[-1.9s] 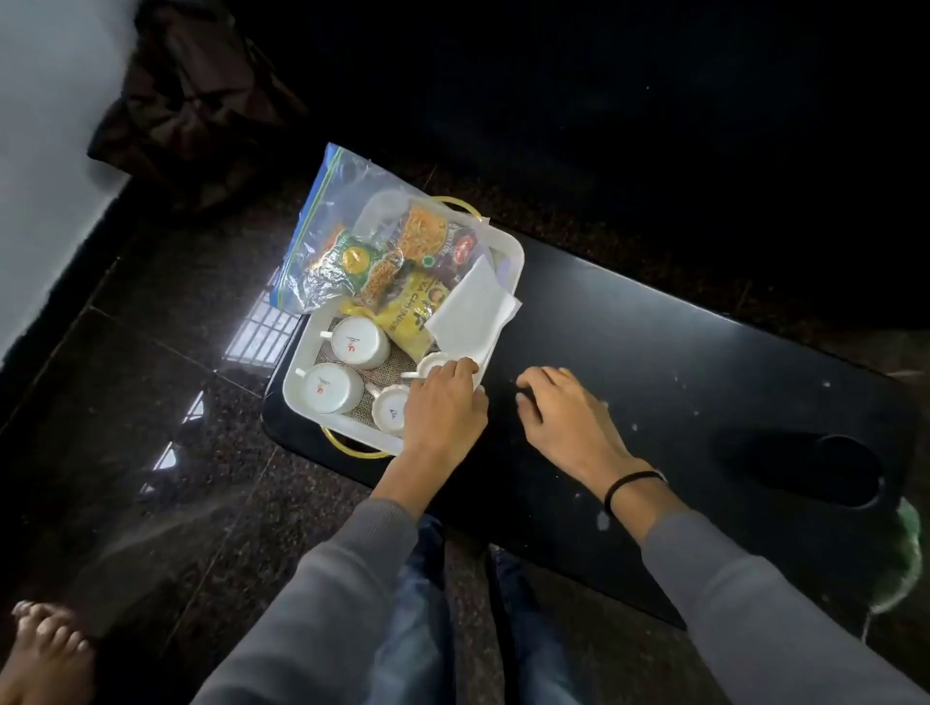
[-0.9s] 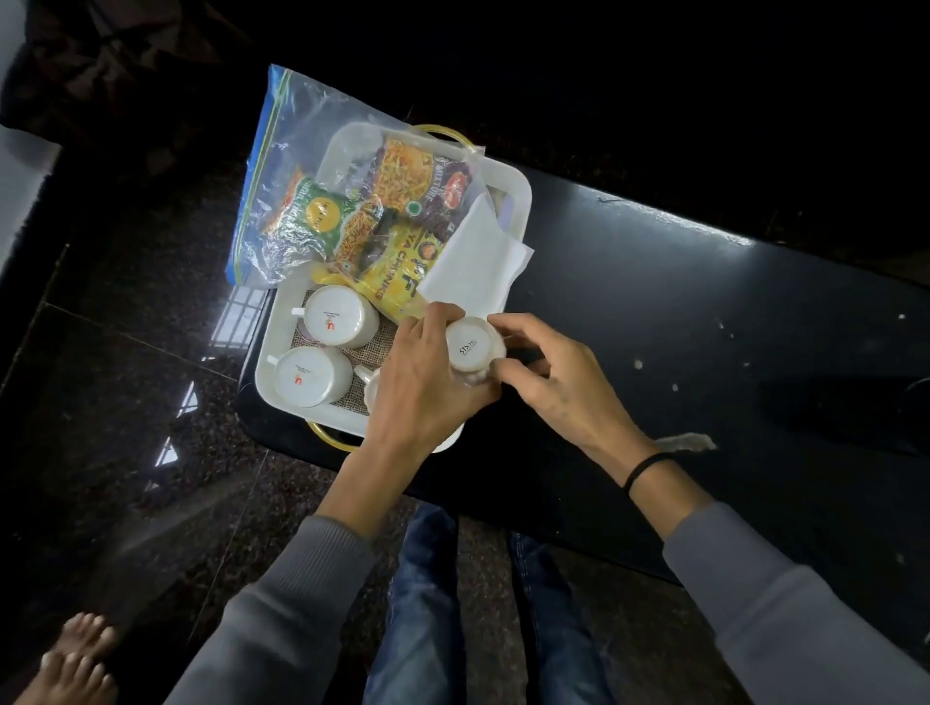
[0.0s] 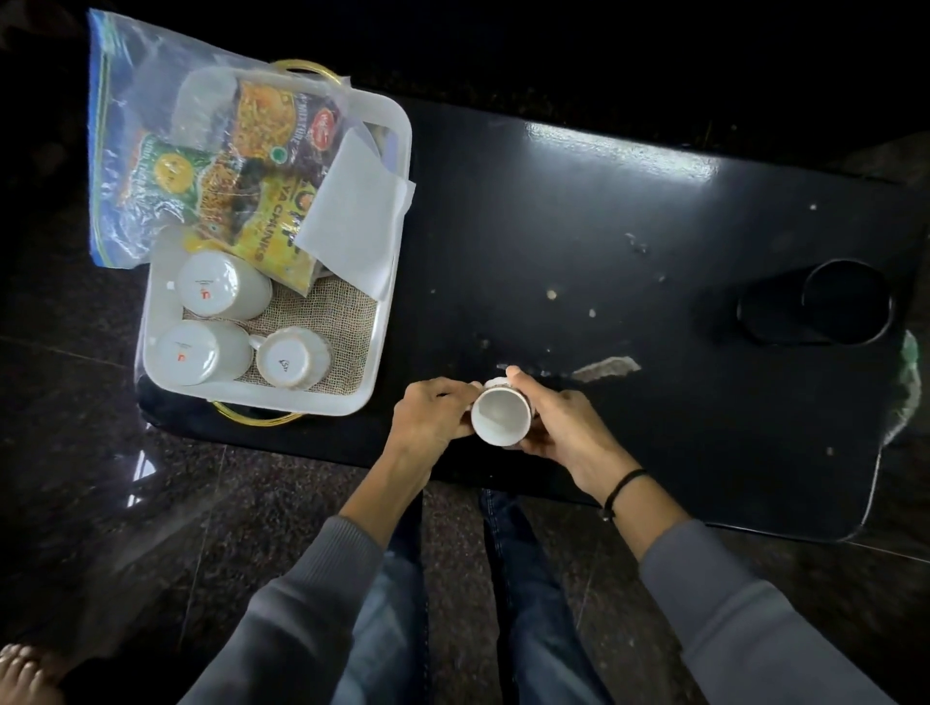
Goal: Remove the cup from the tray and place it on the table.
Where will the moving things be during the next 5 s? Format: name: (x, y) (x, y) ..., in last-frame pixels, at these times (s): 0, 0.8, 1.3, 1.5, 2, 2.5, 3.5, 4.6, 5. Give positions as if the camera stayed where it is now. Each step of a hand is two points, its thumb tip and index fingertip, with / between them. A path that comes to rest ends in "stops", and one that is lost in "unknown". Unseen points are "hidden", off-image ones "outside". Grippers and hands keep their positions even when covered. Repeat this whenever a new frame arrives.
small white patterned teacup: (292, 358) (292, 358) (292, 358) (306, 356) (330, 319) (568, 354) (626, 435) (605, 436) (605, 436)
left hand: (477, 389)/(479, 394) (446, 369)/(442, 381) (315, 374)/(300, 323) (301, 376)/(296, 316) (368, 346)/(332, 277) (588, 326)/(558, 351) (579, 443)/(593, 417) (543, 365)/(544, 350) (313, 301)/(316, 281)
right hand: (508, 367)/(503, 399) (516, 344)/(532, 376) (333, 337)/(350, 341) (316, 350)/(327, 338) (375, 300)/(376, 304) (597, 317)/(573, 309) (608, 463)/(625, 402) (553, 387)/(557, 355) (335, 317)/(335, 285)

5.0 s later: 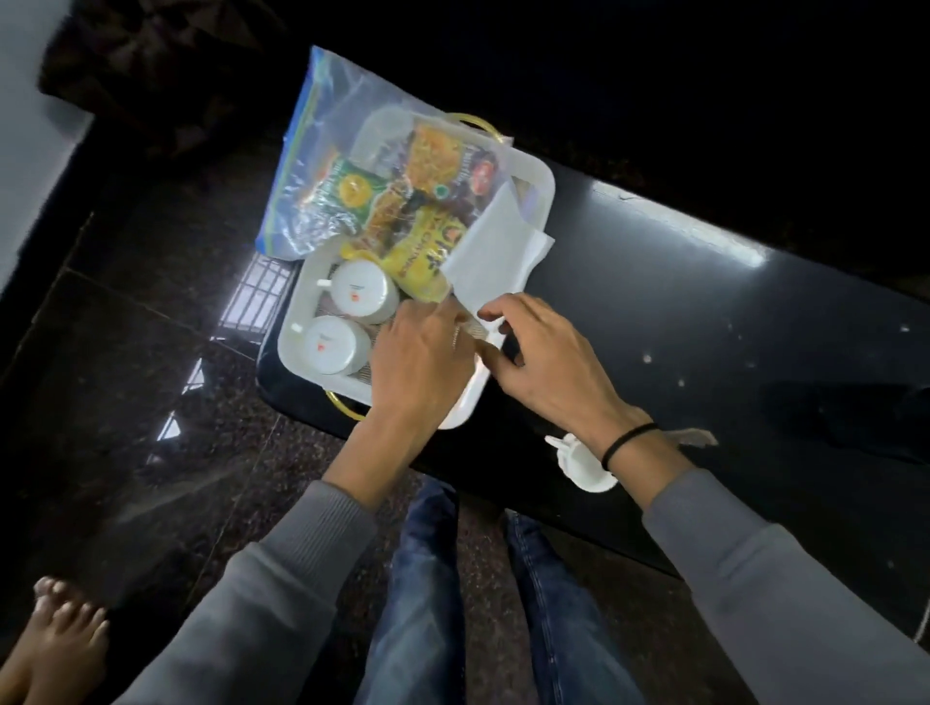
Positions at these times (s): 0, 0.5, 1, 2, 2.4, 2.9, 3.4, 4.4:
plain white mug: (363, 291) (379, 288) (381, 272) (614, 372) (602, 382) (610, 374) (607, 373) (601, 372)
plain white mug: (334, 345) (334, 345) (334, 345) (334, 345) (334, 345) (334, 345) (334, 345) (384, 321)
left hand: (460, 326)/(460, 308) (379, 305)/(359, 251) (406, 295)/(358, 226) (600, 346)/(595, 338) (590, 346)/(581, 348) (583, 341)/(575, 349) (501, 320)/(504, 314) (401, 321)/(368, 295)
right hand: (480, 345)/(483, 316) (375, 306)/(382, 268) (397, 287)/(405, 247) (628, 343)/(609, 353) (617, 343)/(601, 361) (643, 338)/(632, 369) (547, 297)/(557, 325) (406, 296)/(402, 301)

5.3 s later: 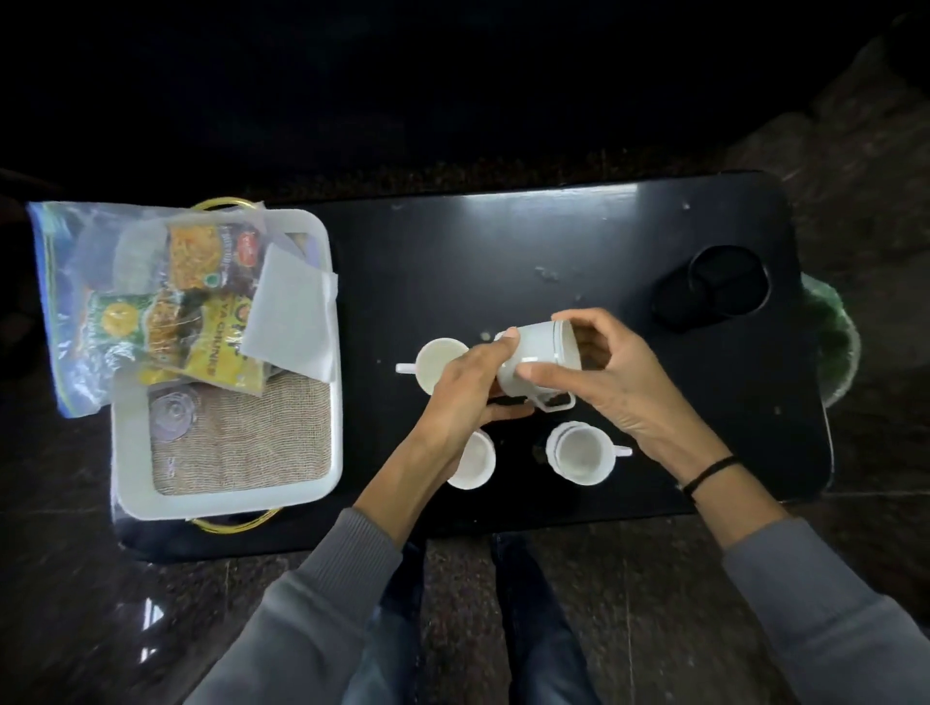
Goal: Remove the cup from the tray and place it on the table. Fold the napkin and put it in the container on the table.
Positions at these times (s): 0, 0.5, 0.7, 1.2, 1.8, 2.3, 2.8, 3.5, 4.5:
plain white mug: (539, 358) (576, 358) (572, 361) (570, 366) (575, 369) stops
white paper napkin: (292, 313) (292, 313) (292, 313) (292, 313) (292, 313) (292, 313) (283, 316) (245, 320) (504, 321)
left hand: (511, 333)/(535, 351) (548, 387)/(546, 368) (547, 390)/(544, 367) (542, 393)/(538, 369) (442, 357)/(450, 330) (246, 350)/(235, 326) (267, 324)/(259, 318) (210, 286)/(221, 293) (444, 302)/(467, 294)
right hand: (525, 372)/(548, 321) (554, 388)/(571, 321) (560, 391)/(569, 325) (556, 399)/(570, 330) (461, 351)/(456, 290) (271, 326)/(279, 300) (265, 312)/(270, 286) (259, 315)/(256, 295) (536, 320)/(524, 300)

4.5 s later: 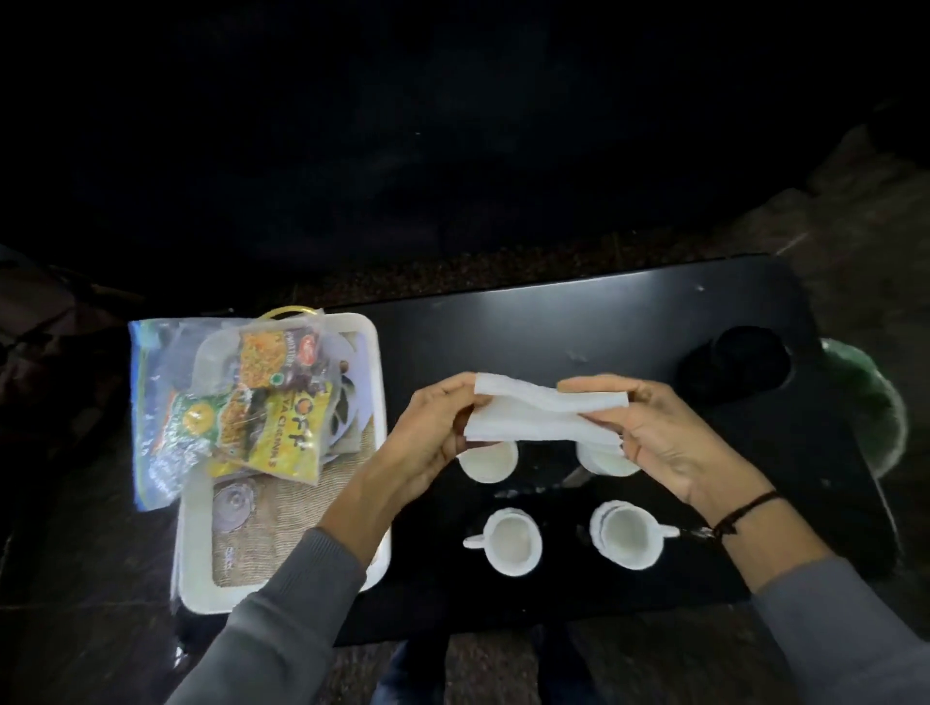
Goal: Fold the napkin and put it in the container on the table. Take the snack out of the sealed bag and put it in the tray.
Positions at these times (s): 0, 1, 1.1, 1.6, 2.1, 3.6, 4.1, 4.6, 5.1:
white paper napkin: (545, 411) (783, 357) (775, 349) (749, 357) (763, 355) (690, 368) stops
clear zip bag with blue seal: (230, 407) (230, 407) (230, 407) (230, 407) (230, 407) (247, 388) (286, 393) (276, 413) (280, 392)
yellow soya chunks packet: (286, 433) (286, 433) (286, 433) (286, 433) (286, 433) (286, 433) (305, 458) (288, 464) (266, 485)
purple and orange snack packet: (279, 359) (279, 359) (279, 359) (279, 359) (279, 359) (279, 359) (298, 354) (280, 355) (267, 365)
left hand: (488, 395)/(507, 386) (701, 371)/(713, 370) (703, 369)/(715, 365) (712, 375)/(733, 367) (722, 377)/(743, 358) (243, 438)/(244, 422) (141, 439)/(140, 441) (135, 438)/(144, 461) (173, 458)/(204, 432)
right hand: (573, 407)/(560, 389) (835, 353)/(844, 370) (814, 350)/(826, 365) (759, 351)/(770, 350) (769, 341)/(785, 336) (276, 429)/(286, 401) (217, 427)/(223, 404) (148, 415)/(164, 392) (165, 414)/(193, 421)

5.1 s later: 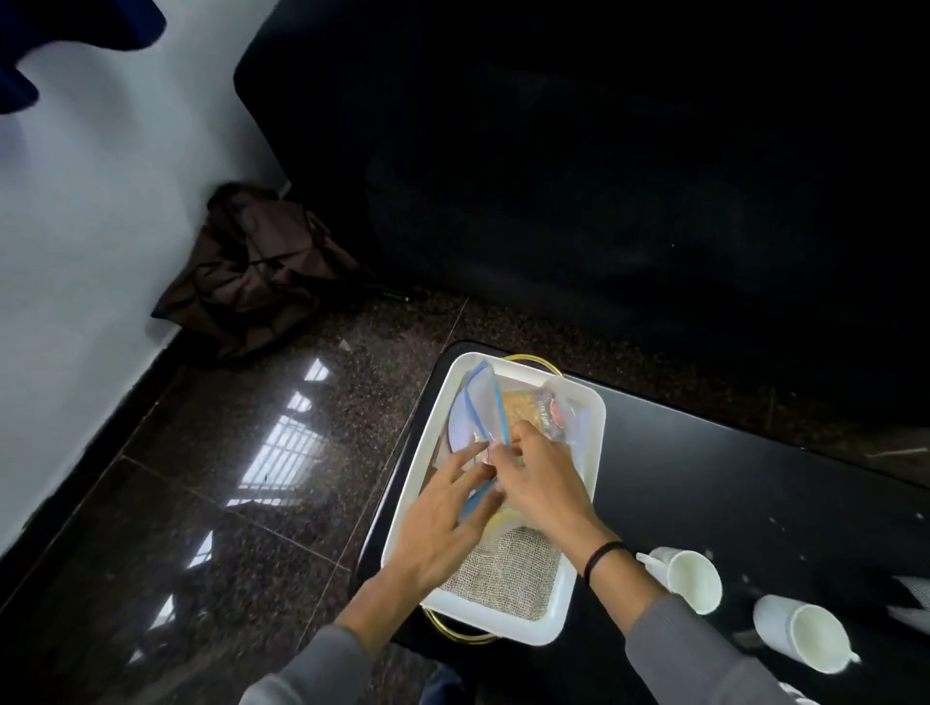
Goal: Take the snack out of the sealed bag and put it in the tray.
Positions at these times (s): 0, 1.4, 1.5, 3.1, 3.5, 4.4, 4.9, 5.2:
clear zip bag with blue seal: (509, 429) (518, 503) (516, 529) (546, 518) (525, 509) (511, 493) (447, 499) (443, 539)
green snack packet: hidden (495, 469) (496, 484) (488, 451) (482, 452) (548, 445) (596, 450) (600, 434)
yellow soya chunks packet: (503, 516) (518, 509) (515, 516) hidden hidden (453, 438) (394, 454) (395, 479)
purple and orange snack packet: (533, 413) (543, 467) (541, 463) (474, 534) (468, 533) (445, 527) (388, 542) (376, 572)
left hand: (506, 485)/(513, 465) (417, 395)/(418, 476) (393, 382)/(393, 450) (466, 484)/(465, 478) (460, 485)/(465, 487) (439, 464)/(457, 478) (378, 479)/(397, 489) (375, 506)/(398, 517)
right hand: (494, 438)/(503, 450) (585, 464)/(564, 428) (581, 463)/(550, 435) (533, 452)/(525, 461) (485, 464)/(498, 448) (567, 441)/(566, 451) (608, 439)/(603, 450) (619, 422)/(617, 436)

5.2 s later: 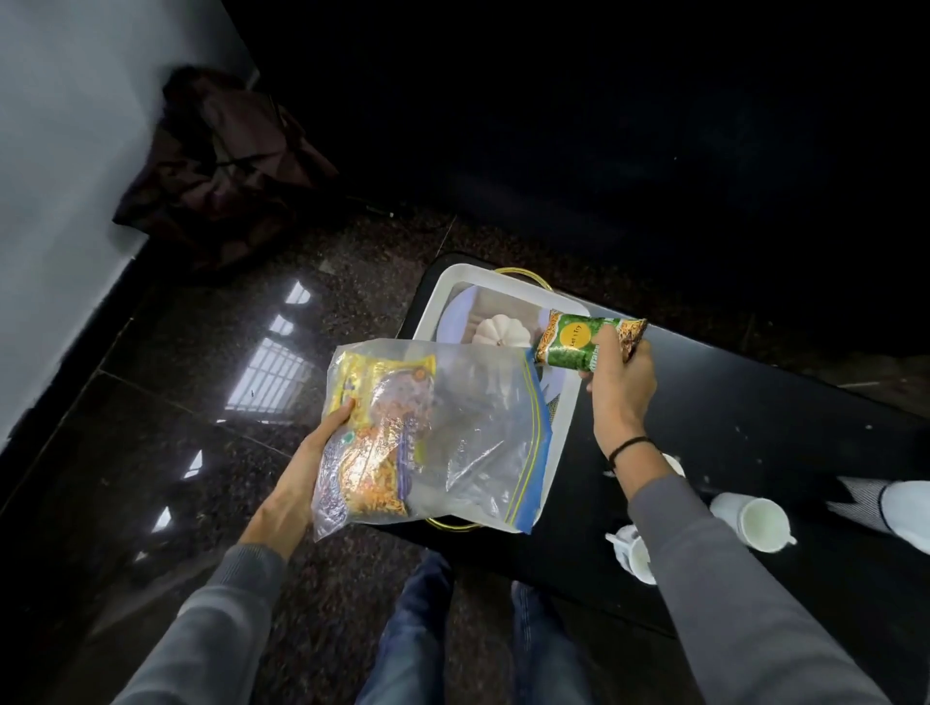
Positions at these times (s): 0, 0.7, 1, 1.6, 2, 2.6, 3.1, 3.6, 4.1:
clear zip bag with blue seal: (432, 436) (457, 447) (472, 446) (506, 457) (521, 481) (525, 487) (482, 494) (464, 520) (494, 525)
green snack packet: (587, 342) (530, 318) stops
yellow soya chunks packet: (384, 387) (416, 393) (435, 391) (462, 402) (491, 421) (539, 451) (649, 407) (598, 335) (510, 379)
purple and orange snack packet: (366, 471) (381, 470) (400, 467) (429, 480) (462, 519) (463, 518) (428, 532) (393, 553) (419, 545)
left hand: (365, 407)/(387, 420) (391, 405)/(412, 421) (407, 402)/(427, 417) (434, 414)/(454, 426) (441, 426)/(455, 460) (428, 439)/(450, 454) (404, 465)/(419, 479) (385, 471)/(402, 478) (412, 458)/(432, 475)
right hand: (607, 329)/(604, 343) (541, 327)/(543, 332) (561, 334)/(562, 353) (530, 430)/(519, 428) unknown

